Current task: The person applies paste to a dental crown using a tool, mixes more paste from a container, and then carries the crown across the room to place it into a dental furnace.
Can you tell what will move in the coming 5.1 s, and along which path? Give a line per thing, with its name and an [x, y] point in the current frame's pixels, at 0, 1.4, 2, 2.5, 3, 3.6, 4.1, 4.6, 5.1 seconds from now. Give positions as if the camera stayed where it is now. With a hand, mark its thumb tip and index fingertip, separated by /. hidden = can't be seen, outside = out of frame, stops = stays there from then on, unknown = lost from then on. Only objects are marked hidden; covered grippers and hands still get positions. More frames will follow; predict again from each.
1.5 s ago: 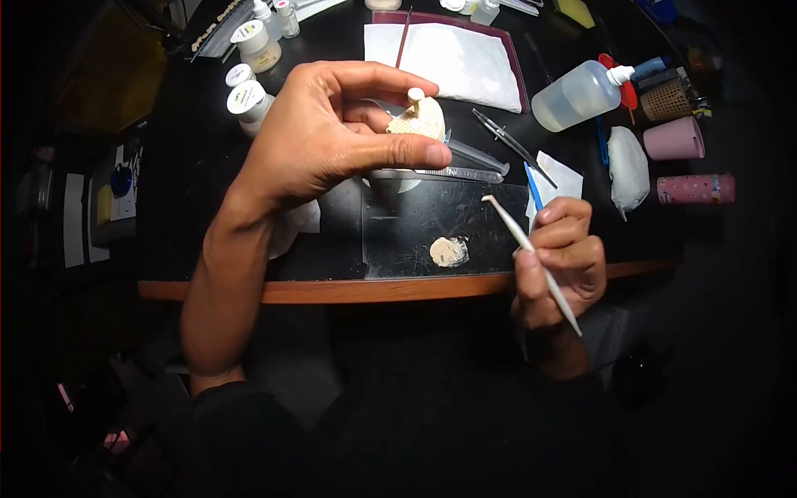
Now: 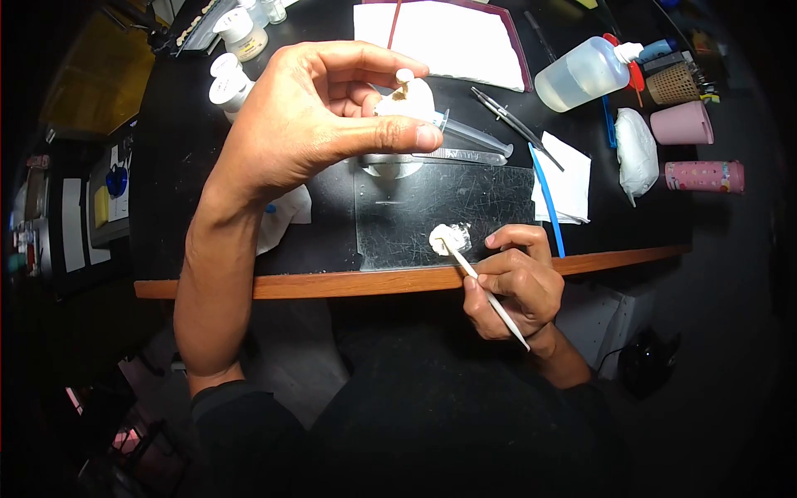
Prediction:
honeycomb firing tray with dental crown: [406, 100] [425, 139] stops
white dental spatula tool: [486, 294] [514, 222] stops
left hand: [418, 147]/[417, 77] [420, 216]/[446, 100] stops
right hand: [470, 276]/[487, 287] [475, 195]/[521, 197] [467, 191]/[511, 197] stops

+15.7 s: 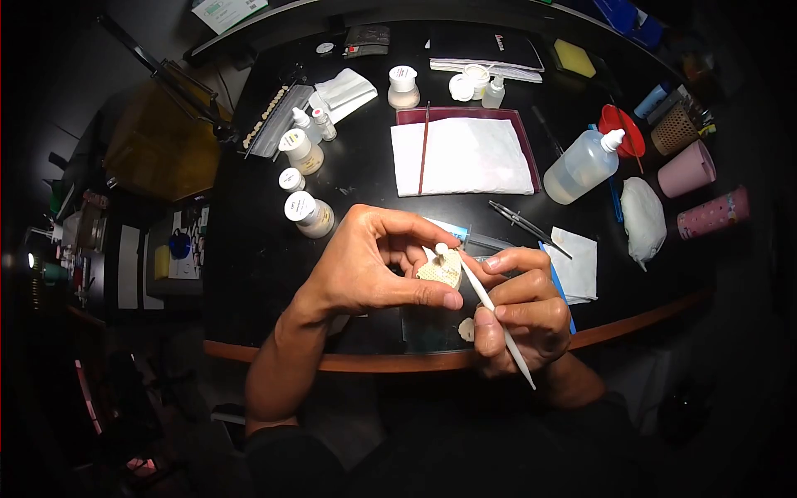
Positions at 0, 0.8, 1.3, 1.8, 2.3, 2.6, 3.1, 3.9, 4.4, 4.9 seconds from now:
honeycomb firing tray with dental crown: [440, 268] [437, 266] [446, 266] [447, 263] [435, 243] [437, 246] [438, 248] [440, 250] [448, 266] [448, 269]
white dental spatula tool: [494, 317] [498, 314] [503, 321] [490, 329] [506, 370] [493, 374] [493, 374] [498, 372] [494, 331] [487, 326]
left hand: [442, 307]/[450, 246] [446, 307]/[449, 242] [448, 310]/[461, 238] [445, 297]/[462, 238] [435, 277]/[451, 222] [436, 279]/[453, 224] [438, 282]/[453, 226] [441, 286]/[456, 230] [450, 304]/[466, 238] [450, 307]/[469, 244]
right hand: [474, 308]/[500, 306] [478, 305]/[503, 302] [481, 310]/[507, 308] [471, 315]/[493, 322] [494, 354]/[505, 362] [484, 359]/[494, 369] [485, 360]/[495, 369] [490, 358]/[501, 366] [469, 314]/[493, 318] [465, 316]/[488, 318]

